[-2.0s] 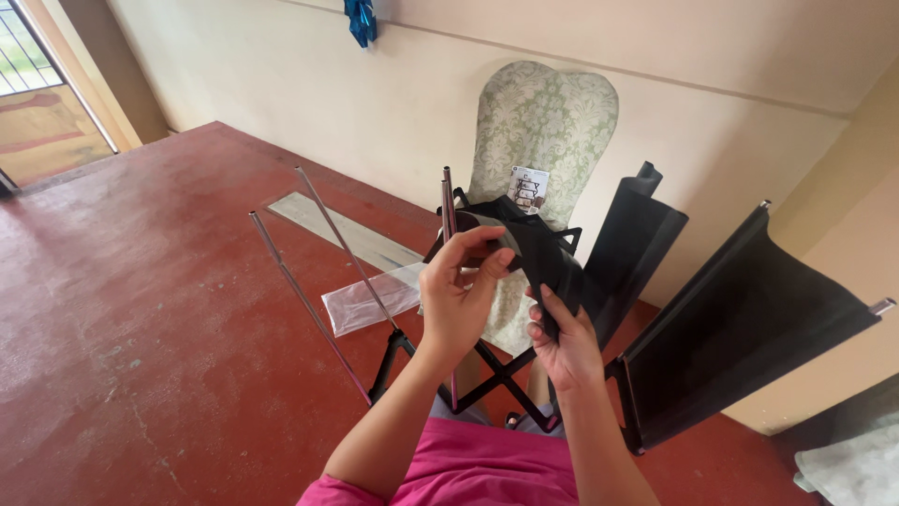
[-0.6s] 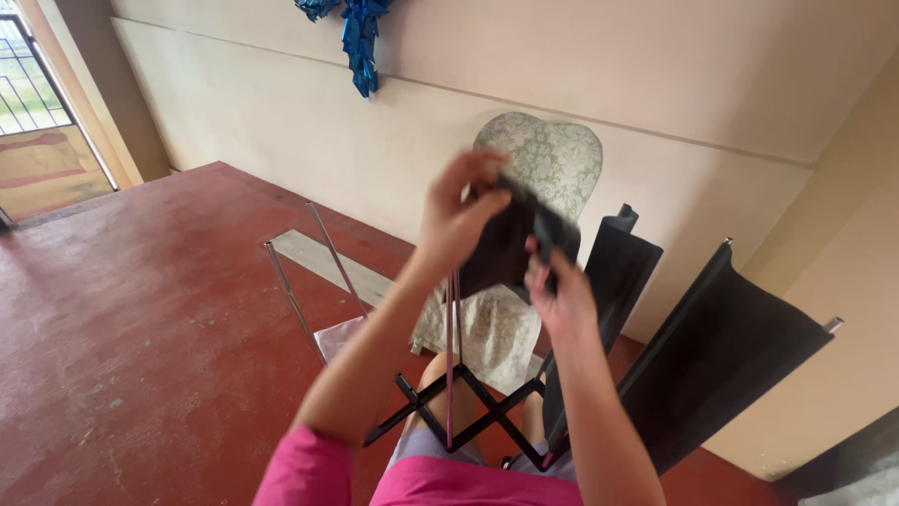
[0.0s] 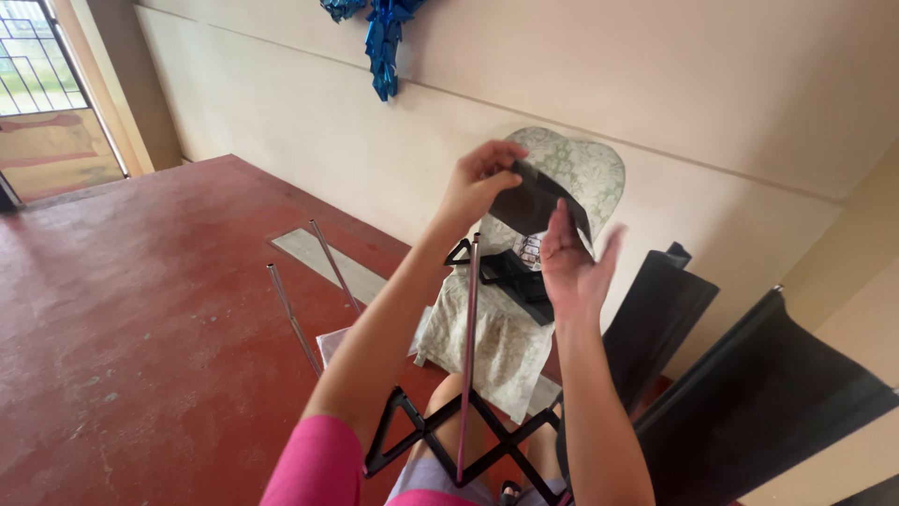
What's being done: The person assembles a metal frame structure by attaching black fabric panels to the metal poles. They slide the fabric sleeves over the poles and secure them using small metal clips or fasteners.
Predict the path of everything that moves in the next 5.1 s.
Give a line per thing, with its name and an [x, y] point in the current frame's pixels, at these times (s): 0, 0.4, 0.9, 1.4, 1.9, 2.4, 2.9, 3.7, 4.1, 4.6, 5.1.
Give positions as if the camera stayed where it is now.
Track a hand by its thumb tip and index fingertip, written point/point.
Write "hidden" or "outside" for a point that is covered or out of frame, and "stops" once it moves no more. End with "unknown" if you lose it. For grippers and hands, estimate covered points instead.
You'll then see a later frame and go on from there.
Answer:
black fabric panel: [534, 204] [540, 256] [483, 272] [482, 271] [474, 285] [480, 307] [483, 309] [526, 304] [544, 309] [607, 304] [658, 263]
folding rack frame with metal poles: [485, 422] [485, 422] [485, 422] [485, 422] [485, 422] [485, 422] [485, 422] [485, 422] [580, 464] [580, 462] [571, 456]
left hand: [517, 181]/[523, 153] [521, 213]/[518, 186] [526, 218]/[524, 182] [516, 227]/[515, 211] [500, 241]/[508, 222] [496, 254]/[493, 241] [502, 256]/[501, 241] [610, 275]/[614, 259] [662, 270]/[664, 270] [644, 268]/[642, 266] [614, 269]/[614, 265]
right hand: [605, 229]/[563, 214] [531, 224]/[539, 230] [536, 212]/[535, 206] [533, 222]/[530, 217] [517, 238]/[519, 231] [513, 247]/[516, 239] [517, 249]/[519, 239] [629, 269]/[633, 262] [670, 282]/[673, 282] [705, 328]/[646, 329] [722, 248]/[695, 249]

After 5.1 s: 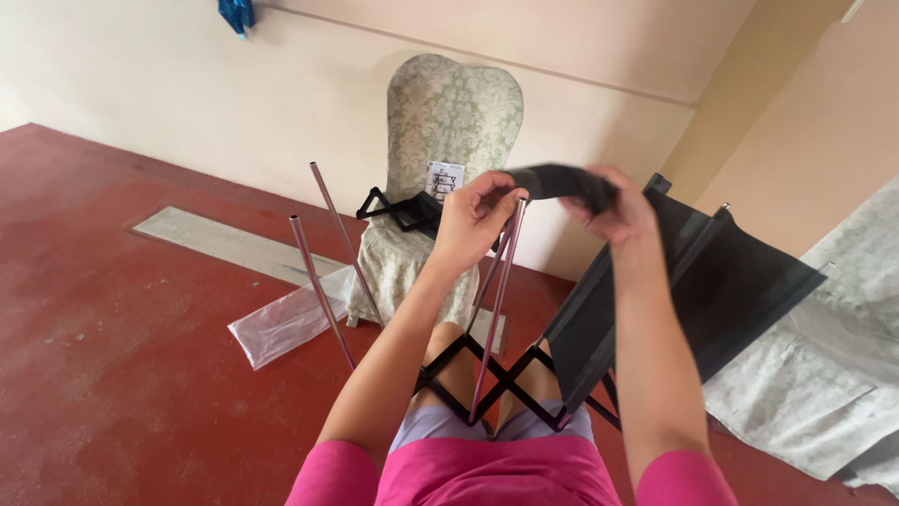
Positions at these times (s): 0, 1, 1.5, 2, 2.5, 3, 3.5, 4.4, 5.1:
black fabric panel: [555, 183] [635, 147] [635, 177] [637, 181] [622, 187] [622, 181] [588, 172] stops
left hand: [519, 195]/[519, 191] [511, 172]/[517, 175] [512, 177]/[527, 183] [507, 178]/[521, 177] [506, 181]/[520, 189] [503, 201]/[512, 212] [554, 248]/[563, 263] [527, 212]/[495, 185] [555, 229]/[549, 203]
right hand: [604, 161]/[581, 165] [639, 170]/[649, 151] [636, 203]/[640, 201] [633, 206]/[639, 208] [657, 179]/[666, 170] [634, 186]/[653, 163] [631, 156]/[640, 140] [573, 238]/[591, 218] [570, 216]/[582, 198]

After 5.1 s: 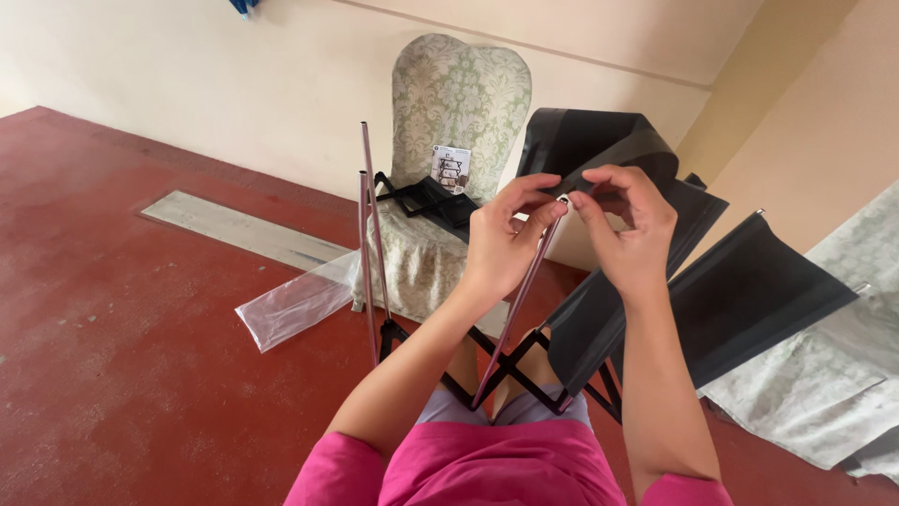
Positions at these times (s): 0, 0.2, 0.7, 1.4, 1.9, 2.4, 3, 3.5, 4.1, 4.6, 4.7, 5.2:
black fabric panel: [597, 143] [598, 141] [598, 140] [597, 136] [597, 137] [596, 137] [597, 139] [596, 142] [599, 145] [628, 83] [621, 84] [615, 89]
left hand: [562, 206]/[556, 179] [562, 208]/[559, 179] [562, 211]/[562, 177] [566, 215]/[565, 189] [563, 216]/[561, 191] [563, 217]/[556, 193] [568, 222]/[556, 194] [549, 203]/[564, 225] [560, 211]/[560, 231] [561, 219]/[573, 232] [561, 219]/[571, 233] [557, 222]/[562, 242]
right hand: [577, 193]/[591, 174] [577, 193]/[590, 176] [576, 197]/[585, 182] [579, 207]/[581, 189] [581, 210]/[580, 189] [581, 212]/[581, 192] [580, 218]/[577, 202] [567, 227]/[572, 212] [709, 139]/[648, 137] [660, 75]/[682, 45] [661, 67]/[685, 25] [671, 67]/[705, 1]

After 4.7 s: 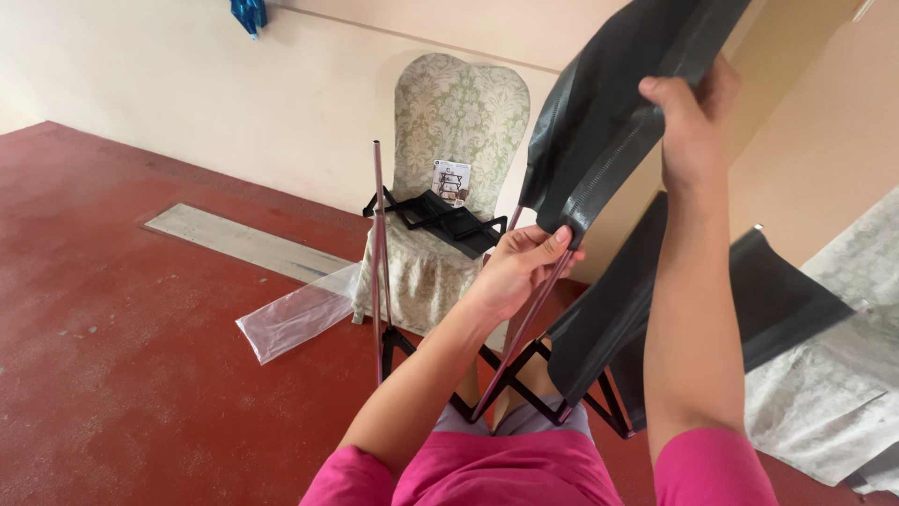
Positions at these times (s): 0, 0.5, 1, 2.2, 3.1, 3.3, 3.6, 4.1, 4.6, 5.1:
black fabric panel: [618, 101] [616, 106] [628, 123] [665, 128] [586, 130] [560, 121] [565, 134] [511, 220] [486, 261] [477, 271]
folding rack frame with metal poles: [507, 374] [518, 372] [562, 370] [602, 370] [561, 366] stops
left hand: [562, 231]/[572, 244] [559, 234]/[564, 253] [553, 236]/[576, 244] [555, 234]/[566, 261] [497, 236]/[502, 246] [496, 171]/[504, 160] [477, 171]/[520, 177] [455, 271]/[475, 268] [449, 299]/[456, 298] [448, 307]/[448, 294]
right hand: [657, 84]/[679, 45] [665, 85]/[696, 23] [659, 99]/[694, 35] [664, 146]/[694, 100] [558, 233]/[585, 188] [529, 232]/[558, 201] [530, 243]/[541, 255] [476, 362]/[489, 366] [455, 388]/[468, 388] [449, 404]/[466, 415]

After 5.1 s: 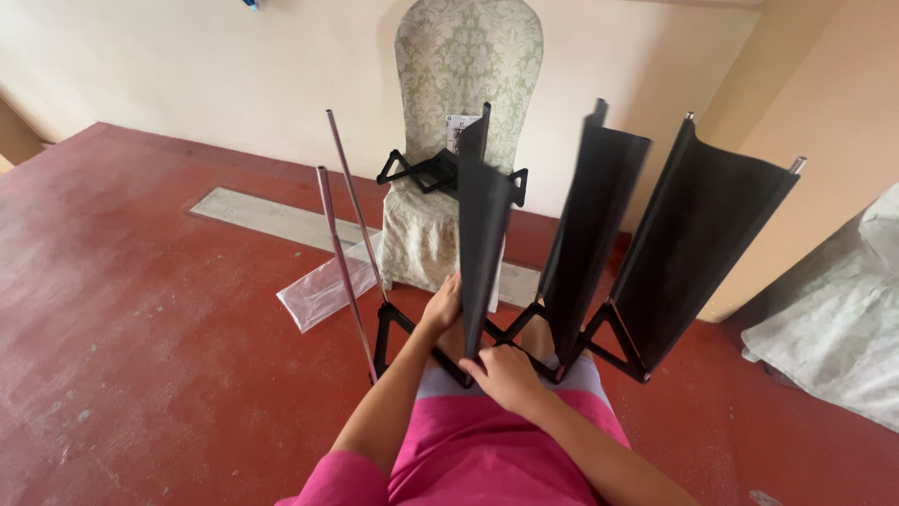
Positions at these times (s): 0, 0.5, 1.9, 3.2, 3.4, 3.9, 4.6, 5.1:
black fabric panel: [482, 232] [472, 166] [452, 178] [473, 305] stops
black fabric panel: [438, 171] [438, 171] [465, 169] [435, 74] [429, 90] [423, 70] [401, 92] [372, 90]
folding rack frame with metal poles: [503, 339] [511, 269] [483, 255] [502, 353] stops
left hand: [459, 270]/[460, 256] [446, 87]/[473, 81] [421, 129]/[444, 126] [478, 166]/[431, 115] [423, 117]/[415, 111] outside [345, 14]/outside [354, 193]/[330, 164]
right hand: [463, 367]/[482, 377] [469, 229]/[470, 230] [457, 151]/[461, 145] [497, 24]/[465, 17] [497, 13]/[463, 9] [463, 173]/[492, 113] [468, 146]/[460, 136] [473, 128]/[470, 152]

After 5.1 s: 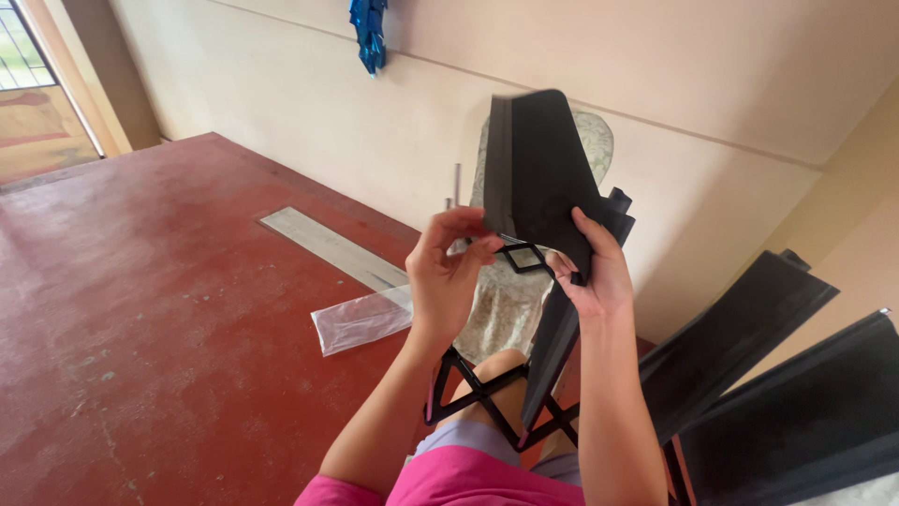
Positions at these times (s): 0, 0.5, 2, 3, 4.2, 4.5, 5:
black fabric panel: [541, 169] [533, 178] [530, 148] [533, 154] [544, 112] [531, 98] [538, 64]
left hand: [491, 235]/[478, 210] [495, 222]/[487, 204] [480, 114]/[483, 110] [484, 136]/[488, 125] [484, 165]/[490, 145] [484, 165]/[478, 133] [470, 172]/[472, 158]
right hand: [582, 212]/[576, 229] [572, 211]/[570, 230] [536, 156]/[532, 170] [544, 167]/[541, 180] [499, 168]/[516, 150] [498, 163]/[501, 151] [484, 167]/[482, 155]

